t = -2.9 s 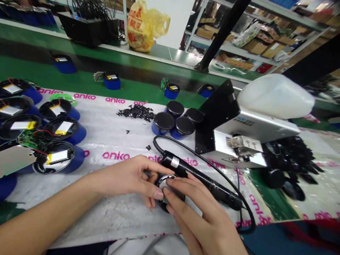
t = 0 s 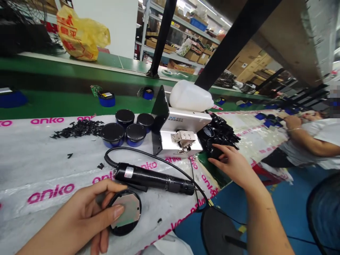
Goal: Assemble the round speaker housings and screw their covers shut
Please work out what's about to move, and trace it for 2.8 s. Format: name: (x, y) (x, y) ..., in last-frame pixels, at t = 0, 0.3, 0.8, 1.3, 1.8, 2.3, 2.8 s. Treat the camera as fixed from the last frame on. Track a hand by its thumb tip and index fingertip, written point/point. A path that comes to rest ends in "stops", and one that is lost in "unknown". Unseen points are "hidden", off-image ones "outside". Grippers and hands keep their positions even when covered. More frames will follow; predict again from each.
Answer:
blue round speaker housing: hidden (124, 214) (118, 218) (106, 219) (106, 221) (114, 219) (121, 192)
round black cover: (215, 151) (211, 193) (146, 226) (118, 218) (117, 220) (120, 220) (126, 191)
black electric screwdriver: (155, 180) (155, 180) (155, 180) (155, 180) (155, 180) (149, 181) outside
round grey-backed circuit board: hidden (126, 211) (120, 215) hidden hidden hidden hidden
right hand: (208, 155)/(212, 145) (201, 198)/(215, 168) (146, 240)/(147, 204) (118, 236)/(115, 202) (117, 234)/(117, 200) (147, 189)/(150, 168) unknown

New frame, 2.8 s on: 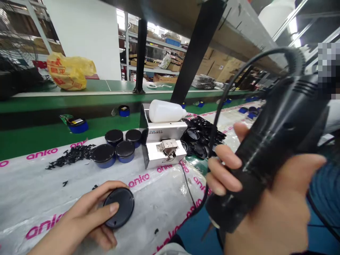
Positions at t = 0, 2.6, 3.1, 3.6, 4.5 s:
blue round speaker housing: (114, 208) (130, 202) (129, 206) (126, 201) (123, 202)
round black cover: (119, 207) (138, 198) (137, 201) (136, 199) (134, 200)
black electric screwdriver: (268, 145) hidden (205, 119) (147, 151) (165, 127)
left hand: (130, 198)/(127, 189) (138, 219)/(141, 181) (137, 215)/(142, 179) (136, 222)/(141, 181) (135, 218)/(138, 179)

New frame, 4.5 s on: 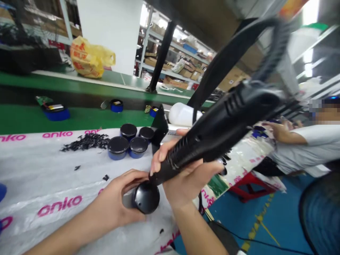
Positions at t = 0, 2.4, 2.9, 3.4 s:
black electric screwdriver: (215, 133) hidden hidden (125, 194)
blue round speaker housing: hidden outside outside (23, 187)
left hand: (147, 214)/(152, 176) outside outside outside/(43, 155)

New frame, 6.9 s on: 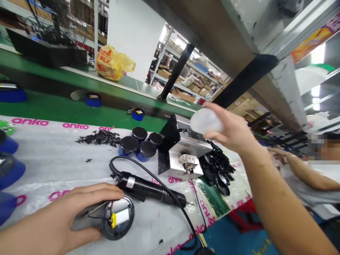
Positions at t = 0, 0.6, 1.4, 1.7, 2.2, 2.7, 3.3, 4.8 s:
white plastic glue bottle: (206, 122) (198, 130) stops
round grey-backed circuit board: hidden (100, 204) (115, 205) (109, 205) (116, 201) (123, 197) (112, 215) (114, 201)
left hand: (97, 225)/(119, 195) (93, 196)/(110, 200) (114, 197)/(114, 195) (111, 191)/(117, 189) (101, 182)/(105, 191) (84, 160)/(90, 158) (102, 143)/(98, 137) (110, 188)/(112, 185)

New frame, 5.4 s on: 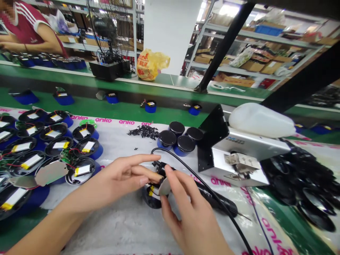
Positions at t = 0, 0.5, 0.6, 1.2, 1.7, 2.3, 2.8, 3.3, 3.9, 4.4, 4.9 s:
round grey-backed circuit board: (165, 186) (162, 197) (162, 198) (160, 195) (160, 204) (163, 204) (161, 203) (164, 195) (154, 189) (155, 188) (153, 192)
left hand: (152, 176)/(161, 158) (156, 209)/(163, 171) (157, 214)/(162, 177) (155, 190)/(156, 177) (154, 185)/(157, 176) (153, 188)/(156, 176) (159, 184)/(157, 176) (160, 184)/(160, 178) (146, 181)/(156, 174) (151, 179)/(157, 173) (155, 182)/(158, 177)
right hand: (169, 194)/(162, 169) (165, 203)/(158, 180) (165, 204)/(157, 184) (162, 201)/(156, 182) (162, 212)/(156, 188) (162, 211)/(162, 188) (161, 213)/(162, 189) (165, 204)/(161, 180) (161, 201)/(148, 190) (162, 198)/(148, 189) (160, 195)/(150, 185)

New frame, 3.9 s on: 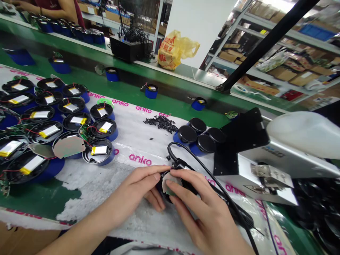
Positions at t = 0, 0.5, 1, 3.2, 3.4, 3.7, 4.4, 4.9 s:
round black cover: hidden hidden hidden hidden (242, 227) (213, 213) (199, 203) (197, 202)
left hand: (164, 174)/(170, 168) (170, 174)/(172, 168) (174, 177)/(172, 172) (184, 185)/(173, 176) (181, 187)/(170, 175) (180, 186)/(171, 175) (178, 187)/(172, 178) (177, 186)/(171, 178)

